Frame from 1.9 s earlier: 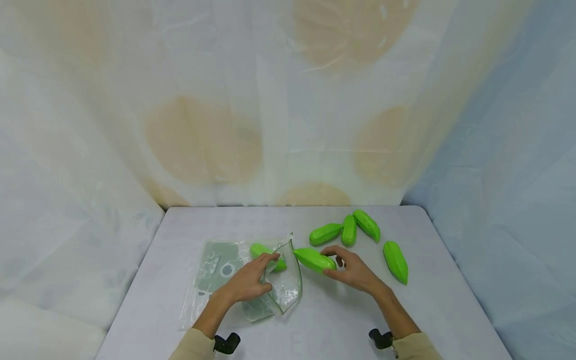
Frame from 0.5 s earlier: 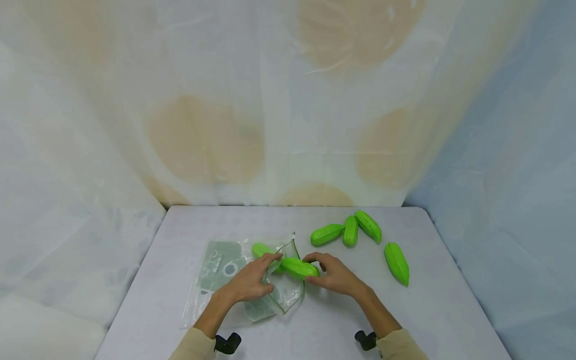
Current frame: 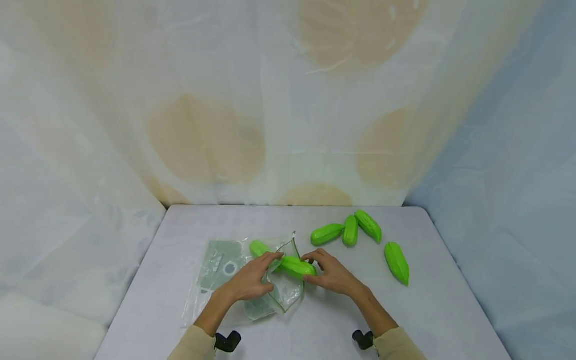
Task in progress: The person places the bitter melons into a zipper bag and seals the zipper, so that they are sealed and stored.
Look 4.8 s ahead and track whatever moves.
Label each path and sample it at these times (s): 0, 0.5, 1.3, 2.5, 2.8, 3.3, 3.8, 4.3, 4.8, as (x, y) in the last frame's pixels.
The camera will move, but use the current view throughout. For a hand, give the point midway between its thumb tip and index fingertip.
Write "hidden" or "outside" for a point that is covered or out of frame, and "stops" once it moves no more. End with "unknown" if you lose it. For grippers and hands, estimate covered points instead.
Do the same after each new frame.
green bitter melon: (263, 252) (258, 251) (256, 252) (252, 253) (251, 253) (250, 253) stops
green bitter melon: (296, 266) (294, 266) (289, 269) (285, 270) (285, 270) (284, 271) (279, 273) stops
right hand: (303, 269) (301, 266) (300, 269) (296, 268) (296, 270) (296, 270) (294, 271) (290, 274) (289, 274)

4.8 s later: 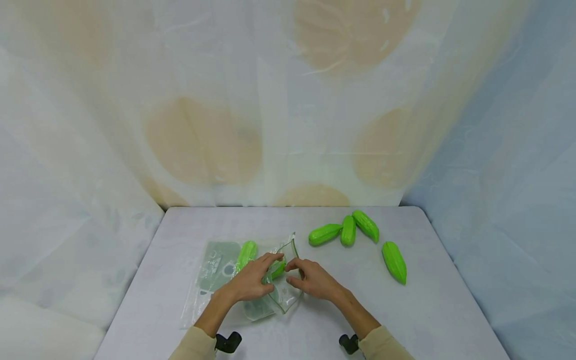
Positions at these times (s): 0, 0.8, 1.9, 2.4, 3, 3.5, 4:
right hand: (288, 274) (286, 276) (288, 274) (291, 272) (299, 268) (309, 265) (326, 261)

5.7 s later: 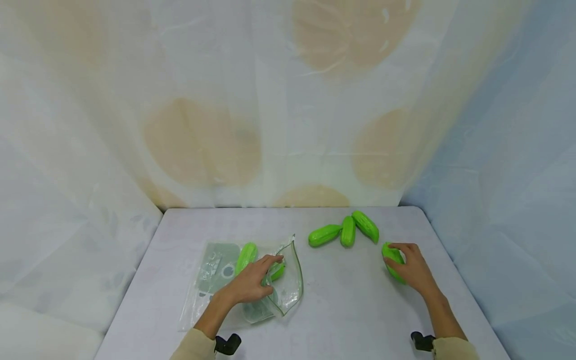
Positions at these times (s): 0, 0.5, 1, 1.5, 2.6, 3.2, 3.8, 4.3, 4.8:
green bitter melon: (393, 262) (394, 261) (394, 261) (394, 261) (389, 257) (387, 254) (384, 252) (381, 251) (377, 252)
right hand: (388, 252) (390, 256) (390, 257) (391, 257) (388, 250) (385, 248) (383, 247) (381, 246) (377, 247)

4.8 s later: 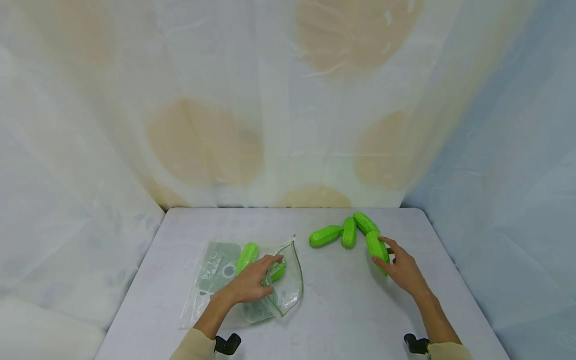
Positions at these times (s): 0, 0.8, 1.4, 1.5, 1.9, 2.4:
green bitter melon: (378, 253) (368, 254) (359, 256) (357, 256) (350, 257) (341, 259)
right hand: (378, 248) (367, 249) (358, 251) (356, 252) (350, 252) (340, 256)

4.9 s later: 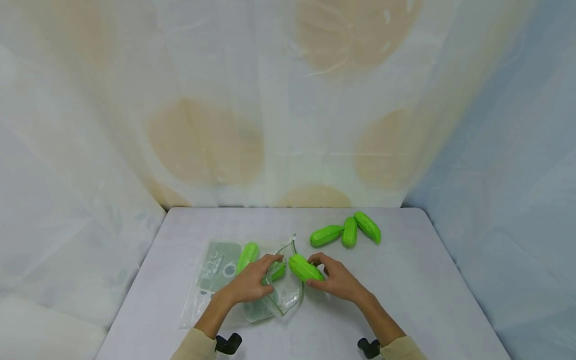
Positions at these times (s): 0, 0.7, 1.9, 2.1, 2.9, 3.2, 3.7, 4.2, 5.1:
green bitter melon: (275, 273) (275, 273) (274, 269) (274, 269) (273, 268) (272, 268) hidden hidden (255, 260)
green bitter melon: (306, 270) (301, 276) (292, 281) (291, 281) (291, 281) (290, 279) (289, 278) (286, 276) (283, 275)
right hand: (308, 272) (301, 277) (296, 284) (295, 284) (293, 283) (293, 280) (293, 276) stops

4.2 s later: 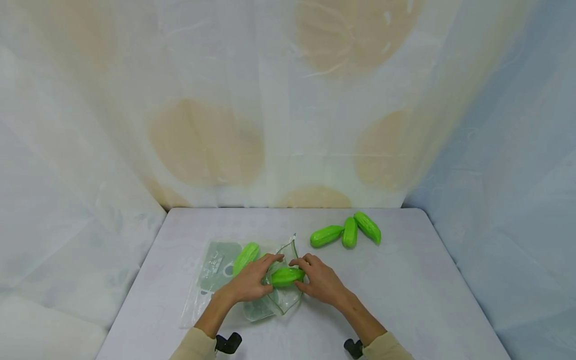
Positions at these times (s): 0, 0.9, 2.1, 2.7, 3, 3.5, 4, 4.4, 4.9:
green bitter melon: (286, 276) (283, 275) (276, 272) stops
right hand: (294, 274) (295, 275) (288, 276) (286, 280) (286, 280) (287, 279) (290, 277) (294, 271) (305, 256)

